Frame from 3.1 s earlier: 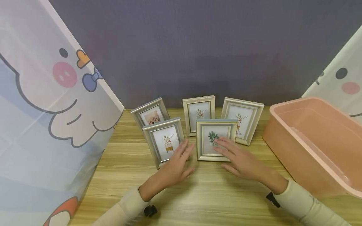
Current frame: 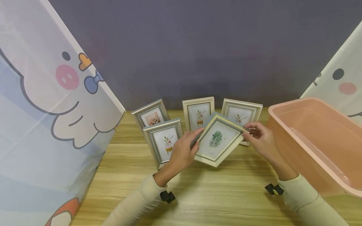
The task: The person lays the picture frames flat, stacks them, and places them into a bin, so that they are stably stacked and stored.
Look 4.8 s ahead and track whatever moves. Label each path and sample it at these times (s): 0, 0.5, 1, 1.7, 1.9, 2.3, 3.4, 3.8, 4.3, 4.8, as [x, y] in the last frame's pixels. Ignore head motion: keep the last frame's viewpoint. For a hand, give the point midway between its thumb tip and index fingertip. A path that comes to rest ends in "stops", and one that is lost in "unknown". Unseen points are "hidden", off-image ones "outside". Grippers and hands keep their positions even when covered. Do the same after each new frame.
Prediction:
cream picture frame with green leaf print: [217, 139] [215, 139] [208, 142] [208, 144] [209, 146] [210, 145] [216, 146] stops
left hand: [201, 136] [203, 133] [204, 131] [206, 132] [208, 134] [207, 135] [193, 133] stops
right hand: [246, 132] [243, 143] [234, 155] [238, 136] [235, 137] [235, 138] [245, 139] stops

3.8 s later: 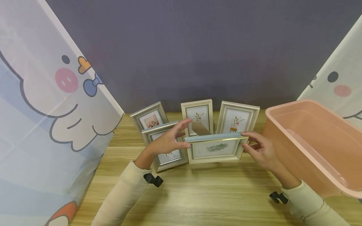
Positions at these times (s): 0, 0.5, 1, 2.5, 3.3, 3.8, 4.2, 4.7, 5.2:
cream picture frame with green leaf print: [215, 148] [215, 149] [214, 148] [213, 151] [215, 172] [217, 182] [217, 185] stops
left hand: [191, 133] [190, 133] [191, 133] [190, 139] [193, 155] [194, 166] [194, 169] stops
right hand: [245, 142] [244, 142] [244, 142] [240, 142] [236, 156] [235, 166] [234, 170] stops

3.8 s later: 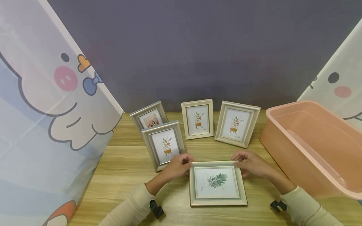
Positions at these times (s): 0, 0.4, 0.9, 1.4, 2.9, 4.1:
left hand: [194, 166] [194, 169] [195, 170] [195, 171] [147, 142] [146, 149]
right hand: [235, 166] [234, 170] [235, 172] [236, 173] [211, 136] [175, 126]

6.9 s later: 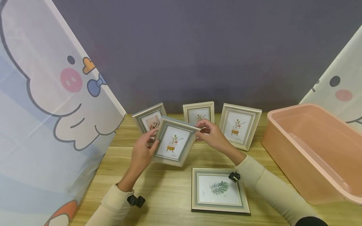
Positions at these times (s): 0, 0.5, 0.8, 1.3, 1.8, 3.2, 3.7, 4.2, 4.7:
silver picture frame with orange vase print: [174, 142] [179, 140] [182, 141] [183, 141] [184, 142] [197, 142] [201, 144] [203, 144] [202, 146]
left hand: [156, 137] [168, 131] [174, 128] [182, 129] [185, 131] [179, 131] [178, 133] [178, 128] [176, 127]
right hand: [195, 132] [203, 139] [206, 141] [207, 136] [207, 135] [223, 136] [228, 138] [231, 139] [231, 141]

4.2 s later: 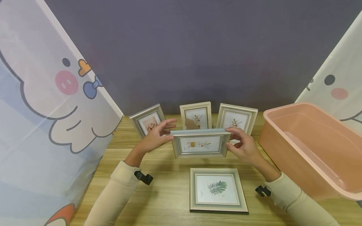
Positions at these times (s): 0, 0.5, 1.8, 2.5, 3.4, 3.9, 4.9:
silver picture frame with orange vase print: [200, 144] [200, 147] [201, 144] [203, 144] [209, 154] [212, 169] [216, 185]
left hand: [176, 129] [173, 128] [174, 128] [177, 135] [184, 138] [188, 151] [193, 168]
right hand: [228, 139] [228, 141] [229, 140] [231, 140] [233, 141] [232, 151] [234, 169]

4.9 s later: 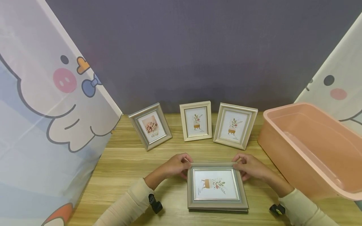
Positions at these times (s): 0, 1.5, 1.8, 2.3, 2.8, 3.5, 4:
left hand: [192, 168] [194, 170] [194, 170] [183, 159] [166, 147] [132, 136] [132, 135]
right hand: [234, 169] [235, 172] [235, 172] [230, 159] [214, 143] [181, 117] [163, 110]

